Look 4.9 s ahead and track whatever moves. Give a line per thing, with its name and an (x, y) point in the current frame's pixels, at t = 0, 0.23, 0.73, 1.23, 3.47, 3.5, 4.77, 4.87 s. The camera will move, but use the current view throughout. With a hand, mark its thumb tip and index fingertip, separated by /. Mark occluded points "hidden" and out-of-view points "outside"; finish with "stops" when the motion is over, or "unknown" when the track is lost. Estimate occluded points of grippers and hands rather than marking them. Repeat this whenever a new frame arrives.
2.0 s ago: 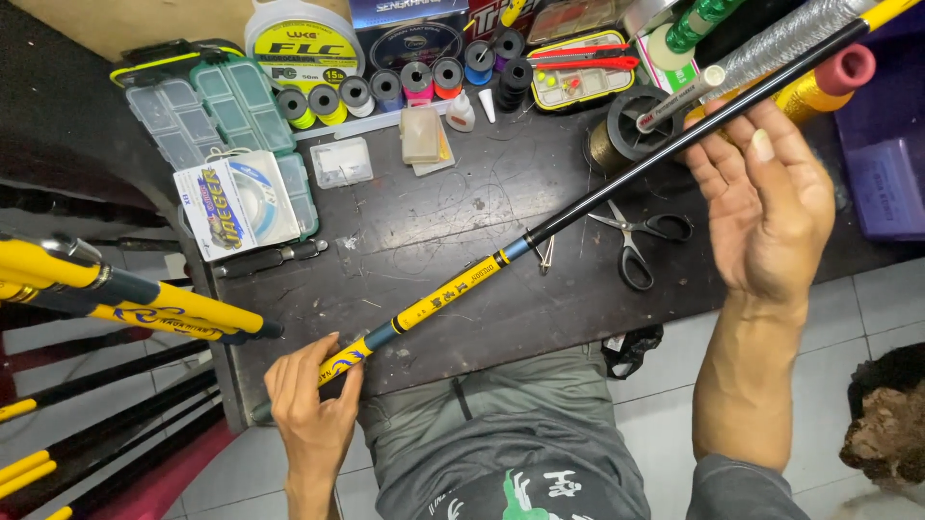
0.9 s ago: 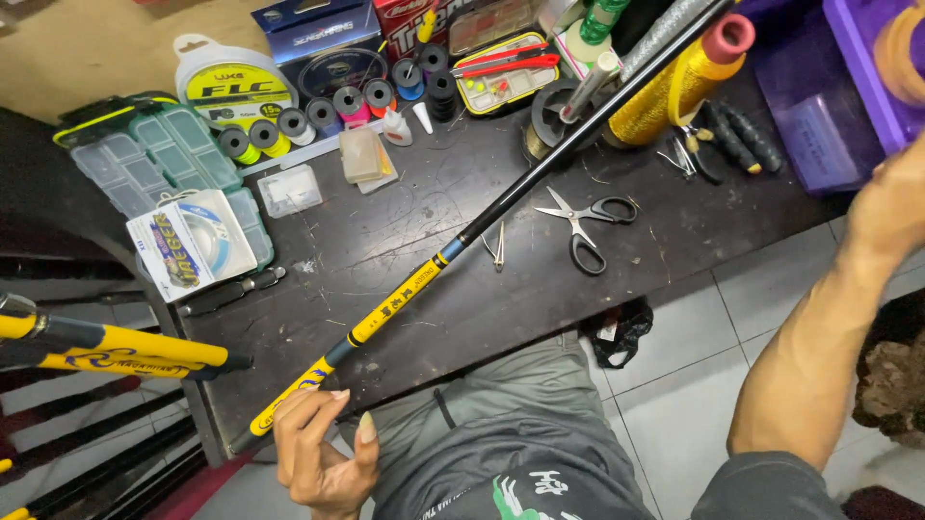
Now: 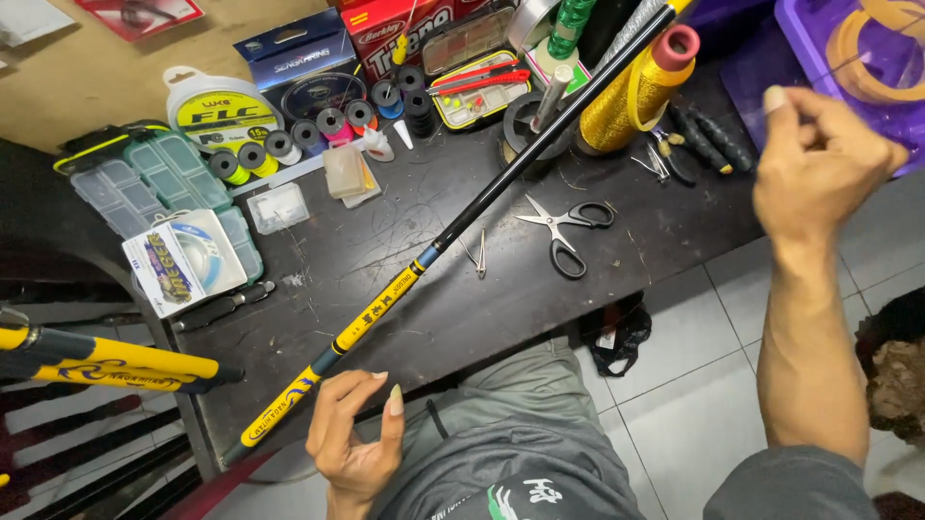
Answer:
left hand: (393, 392)/(384, 380) (409, 374)/(400, 361) (338, 346)/(341, 276) (301, 362)/(315, 360) unknown
right hand: (777, 91)/(778, 93) (634, 214)/(644, 200) (399, 294)/(410, 287) (339, 250)/(355, 238) (790, 222)/(784, 226) (790, 219)/(785, 223) unknown

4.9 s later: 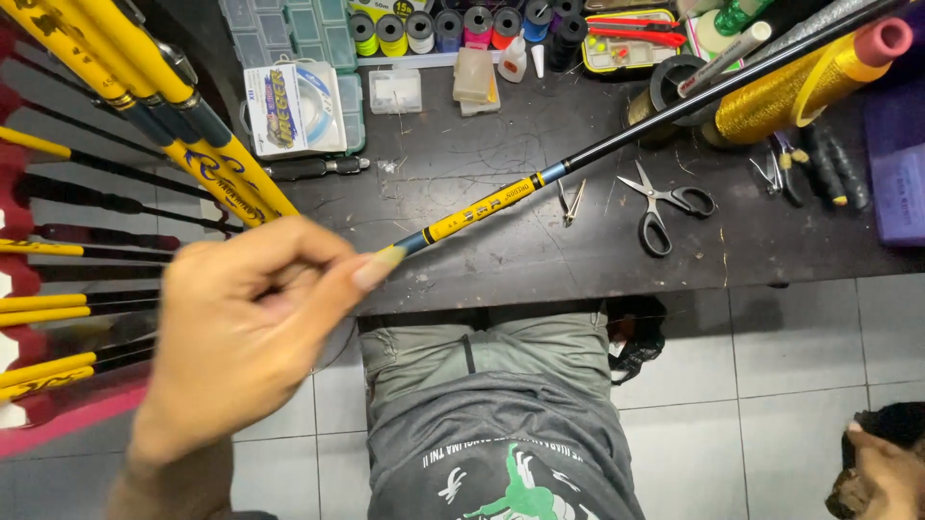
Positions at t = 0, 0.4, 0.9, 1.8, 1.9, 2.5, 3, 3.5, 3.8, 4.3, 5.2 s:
left hand: (374, 263)/(353, 297) (536, 228)/(500, 258) (484, 267)/(448, 290) (370, 148)/(356, 184) (373, 144)/(355, 184) (437, 163)/(405, 198) (469, 159)/(435, 198) (511, 191)/(474, 223) (519, 204)/(476, 234) (449, 200)/(413, 232) (387, 184)/(363, 219)

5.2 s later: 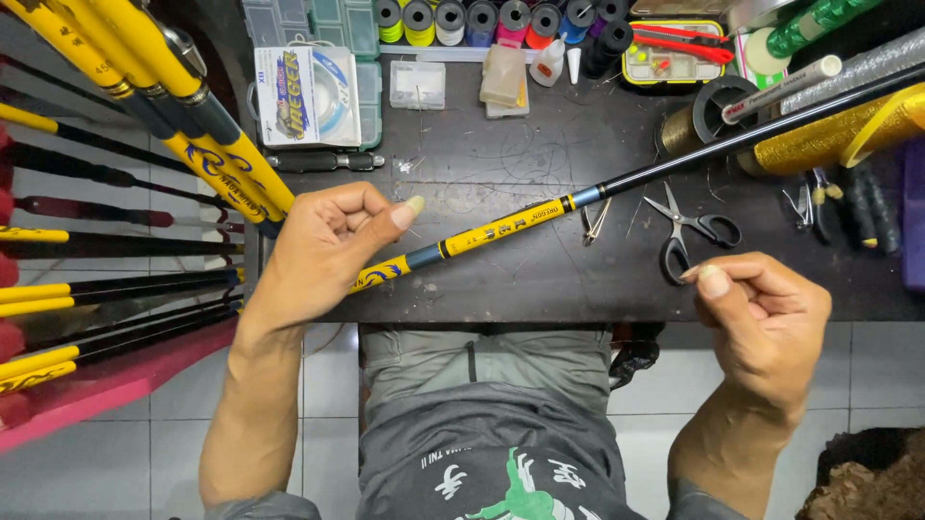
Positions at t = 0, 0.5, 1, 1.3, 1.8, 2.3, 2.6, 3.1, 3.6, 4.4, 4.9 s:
yellow and black fishing rod: (585, 196) (585, 196) (585, 196) (585, 196) (585, 196) (585, 196) (586, 197) (601, 212) (659, 278) (641, 153) (608, 103)
left hand: (413, 211)/(383, 246) (590, 362)/(602, 273) (469, 300)/(469, 311) (480, 313)/(477, 327) (515, 313)/(521, 318) (437, 269)/(416, 237) (423, 272)/(413, 233) (423, 268)/(421, 263) (441, 323)/(450, 303) (493, 327)/(483, 282) (498, 296)/(487, 242)
right hand: (704, 272)/(693, 275) (605, 306)/(604, 313) (615, 294)/(617, 306) (591, 299)/(593, 296) (547, 320)/(537, 315) (607, 296)/(596, 300) (609, 294)/(597, 299) (607, 297)/(596, 304) (624, 382)/(618, 376) (680, 328)/(677, 298) (697, 286)/(687, 247)

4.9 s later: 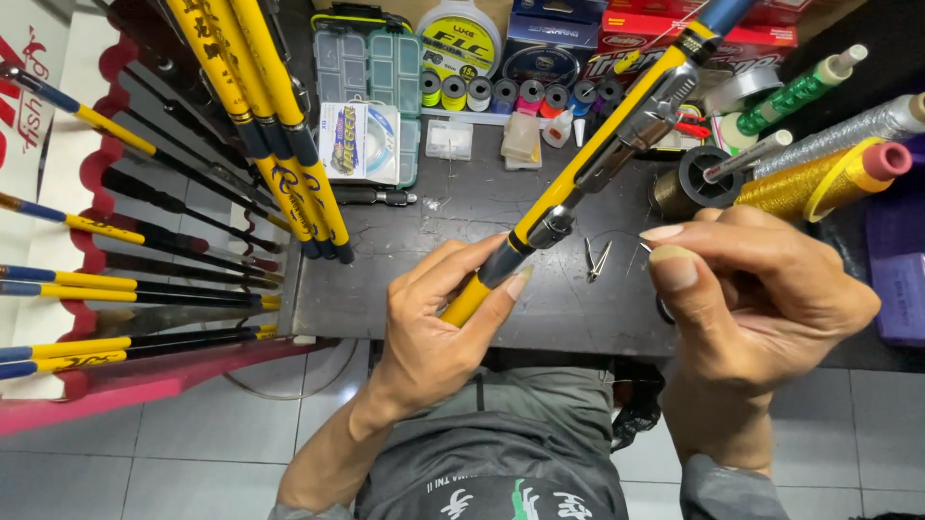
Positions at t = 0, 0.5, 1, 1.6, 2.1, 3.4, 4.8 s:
yellow and black fishing rod: (607, 144) (626, 142) (634, 146) (637, 149) (634, 154) (671, 196) (664, 194)
left hand: (522, 279)/(514, 238) (519, 289)/(489, 230) (513, 283)/(495, 229) (515, 281)/(511, 234) (523, 281)/(522, 226) (540, 309)/(556, 285) (529, 306)/(547, 296)
right hand: (672, 249)/(667, 232) (529, 238)/(530, 214) (550, 272)/(550, 208) (556, 282)/(557, 224) (586, 290)/(595, 237) (562, 334)/(555, 235) (570, 312)/(560, 269)

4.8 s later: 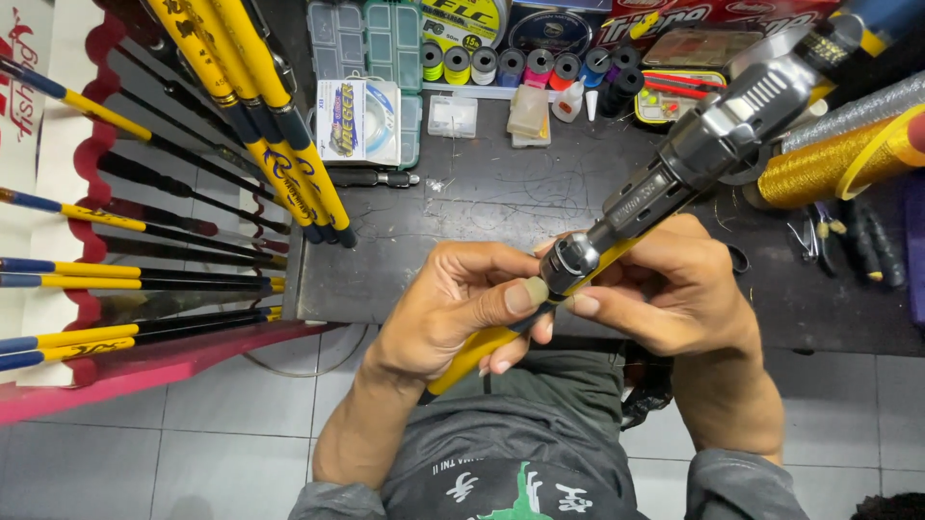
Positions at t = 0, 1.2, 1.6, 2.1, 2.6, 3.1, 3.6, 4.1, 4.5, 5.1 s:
yellow and black fishing rod: (679, 173) (663, 157) (665, 171) (677, 169) (689, 154) (679, 136) (667, 128) (671, 131) (657, 124) (648, 120)
left hand: (529, 297)/(549, 285) (529, 293)/(542, 256) (529, 299)/(547, 268) (530, 300)/(553, 282) (480, 255)/(535, 233) (549, 295)/(516, 234) (527, 263)/(520, 245) (518, 257)/(515, 237) (513, 257)/(512, 240) (500, 258)/(496, 241)
right hand: (573, 302)/(563, 256) (620, 299)/(614, 220) (599, 292)/(598, 252) (565, 299)/(565, 260) (566, 269)/(576, 234) (561, 246)/(622, 282) (555, 246)/(603, 257) (564, 244)/(611, 255) (598, 264)/(593, 234) (557, 253)/(587, 242)

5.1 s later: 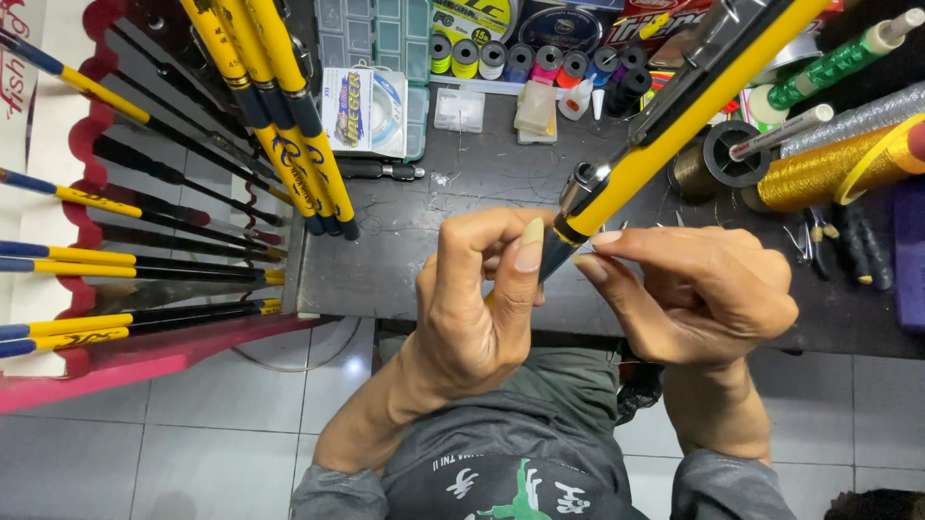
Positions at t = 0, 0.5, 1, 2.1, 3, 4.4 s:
yellow and black fishing rod: (685, 116) (682, 112) (664, 110) (689, 110) (709, 119) (776, 54)
left hand: (527, 251)/(521, 235) (529, 248)/(523, 233) (528, 230)/(526, 214) (548, 227)/(548, 211) (554, 214)/(549, 219) (563, 211)/(581, 183)
right hand: (577, 248)/(609, 238) (578, 246)/(605, 242) (597, 247)/(607, 239) (634, 249)/(637, 246) (613, 248)/(628, 231) (607, 193)/(642, 110)

